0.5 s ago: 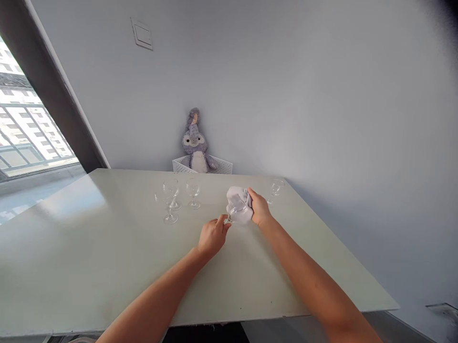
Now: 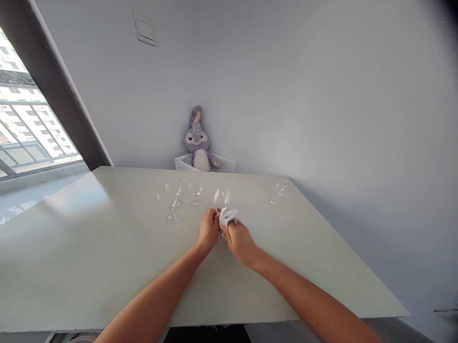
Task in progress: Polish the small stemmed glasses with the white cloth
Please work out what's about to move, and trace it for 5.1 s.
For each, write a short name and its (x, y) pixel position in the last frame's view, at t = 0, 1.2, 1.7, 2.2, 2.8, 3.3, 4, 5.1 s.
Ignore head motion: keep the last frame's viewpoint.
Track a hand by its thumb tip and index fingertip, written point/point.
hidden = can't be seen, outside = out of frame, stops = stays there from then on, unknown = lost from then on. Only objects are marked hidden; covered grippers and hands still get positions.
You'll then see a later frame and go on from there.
white cloth: (228, 218) (229, 238) (229, 238) (229, 238) (223, 230) (241, 210) (228, 225) (237, 216)
small stemmed glass: (221, 203) (263, 192) stops
small stemmed glass: (196, 193) (196, 193) (196, 193) (194, 194) (201, 197) (215, 199) (219, 205) (231, 206)
left hand: (217, 212)/(218, 218) (218, 215)/(215, 206) (217, 215)/(212, 205) (192, 196)/(185, 200) (195, 193)/(201, 194) (224, 204)/(218, 193) (230, 207)/(231, 202) (226, 210)/(229, 203)
right hand: (222, 227)/(218, 224) (257, 196)/(258, 195) (261, 196)/(261, 195) (258, 210)/(258, 213) (222, 229)/(226, 237) (255, 205)/(247, 206) (235, 220)/(233, 225) (239, 214)/(238, 218)

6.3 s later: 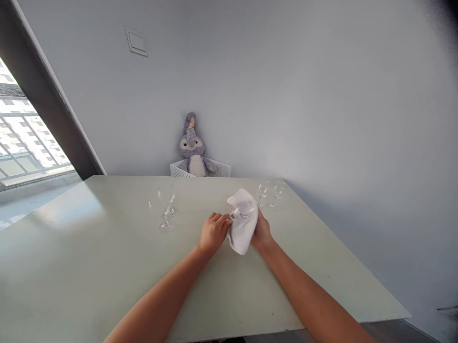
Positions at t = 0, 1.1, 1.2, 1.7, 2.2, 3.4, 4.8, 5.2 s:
white cloth: (243, 220) (225, 233) (222, 239) (227, 261) (227, 261) (225, 253) (217, 244) (212, 243)
small stemmed glass: (237, 215) (214, 209) (211, 207) (238, 223) (278, 206) (276, 202) stops
small stemmed glass: (162, 212) (162, 212) (162, 212) (162, 212) (162, 212) (168, 208) (204, 221) (206, 219)
left hand: (230, 221)/(232, 219) (218, 209)/(210, 201) (217, 209)/(207, 200) (244, 236)/(235, 212) (242, 244)/(248, 228) (165, 211)/(170, 212) (214, 226)/(211, 204) (217, 228)/(217, 211)
right hand: (252, 206)/(236, 209) (230, 222)/(229, 230) (224, 229)/(227, 237) (232, 222)/(233, 220) (273, 214)/(271, 218) (235, 228)/(240, 236) (223, 225)/(217, 225) (226, 219)/(222, 228)

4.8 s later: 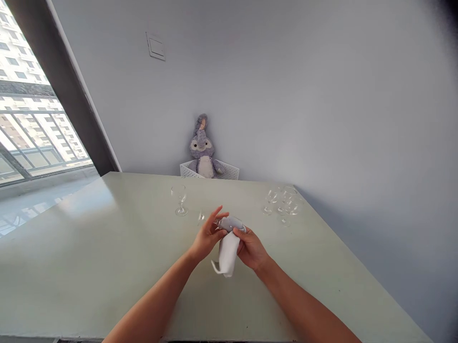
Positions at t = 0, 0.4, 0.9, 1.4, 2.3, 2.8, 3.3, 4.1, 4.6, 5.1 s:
white cloth: (229, 248) (225, 246) (227, 244) (221, 249) (236, 245) (232, 221) (242, 219) (221, 225) (226, 227) (216, 257)
small stemmed glass: (215, 223) (216, 221) (217, 222) (217, 224) (231, 227) (225, 227) (234, 224) (209, 215) (213, 221) (185, 215)
left hand: (225, 229)/(221, 207) (228, 231)/(228, 214) (226, 227)/(228, 218) (223, 223)/(225, 215) (222, 231)/(222, 230) (217, 234)/(218, 241) (222, 234)/(226, 220) (209, 214)/(208, 204) (217, 220)/(209, 211) (200, 215)/(180, 206)
right hand: (234, 229)/(227, 228) (237, 223)/(232, 231) (235, 225)/(228, 230) (228, 237)/(225, 230) (241, 231)/(239, 234) (222, 236)/(219, 227) (239, 201)/(233, 209) (222, 227)/(216, 225) (227, 233)/(228, 224) (227, 248)/(233, 251)

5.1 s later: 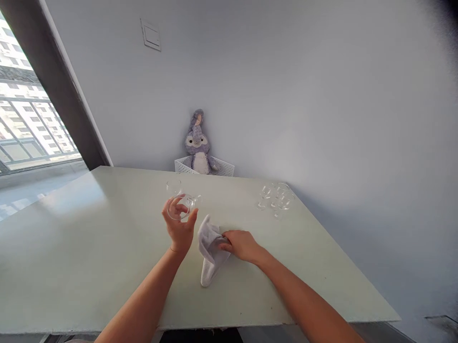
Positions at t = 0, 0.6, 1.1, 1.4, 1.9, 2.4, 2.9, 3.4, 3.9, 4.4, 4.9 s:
white cloth: (211, 250) (206, 248) (206, 248) (206, 248) (201, 236) (208, 234) (217, 232) (224, 232) (226, 232) stops
small stemmed glass: (182, 207) (264, 204) (272, 202) stops
small stemmed glass: (174, 190) (174, 190) (174, 190) (175, 193) (181, 200) (194, 203) (211, 216) (218, 222) (219, 222) stops
left hand: (196, 209)/(176, 199) (218, 222)/(209, 206) (176, 207)/(176, 209) (164, 200)/(171, 198) (169, 197)/(179, 200) (190, 201)/(192, 201) (217, 218)/(214, 210) (217, 217)/(220, 211) (219, 218)/(223, 212) (221, 222)/(225, 213) (221, 223)/(224, 210)
right hand: (222, 241)/(228, 243) (255, 212)/(254, 212) (267, 209)/(266, 210) (265, 218)/(263, 217) (189, 250)/(191, 240) unknown

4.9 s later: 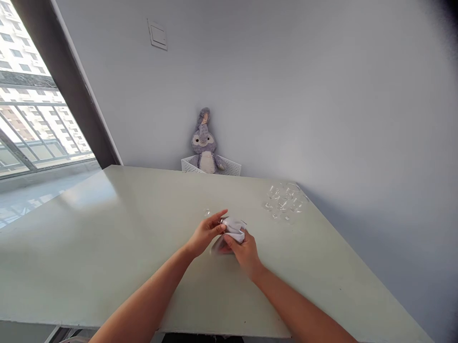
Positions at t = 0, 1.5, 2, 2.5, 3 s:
white cloth: (232, 233) (248, 219) (231, 228) (232, 231) (219, 237)
small stemmed glass: (223, 224) (242, 226) (233, 212) (220, 217) (184, 203)
left hand: (225, 225)/(229, 211) (230, 234)/(230, 235) (229, 233)/(233, 223) (225, 218)/(219, 207) (197, 207)/(174, 194)
right hand: (228, 235)/(225, 232) (257, 210)/(250, 214) (234, 226)/(227, 223) (228, 230)/(232, 237) (231, 232)/(230, 231)

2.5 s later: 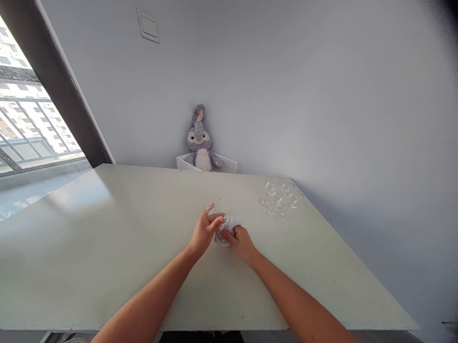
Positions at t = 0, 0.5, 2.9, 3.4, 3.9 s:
white cloth: (229, 229) (216, 234) (205, 231) (266, 238) hidden
small stemmed glass: (216, 214) (179, 201) (286, 215) stops
left hand: (222, 215)/(215, 204) (193, 205)/(169, 193) unknown
right hand: (225, 228)/(229, 234) (227, 229)/(226, 228) (206, 248)/(206, 237) (282, 241)/(276, 248) unknown

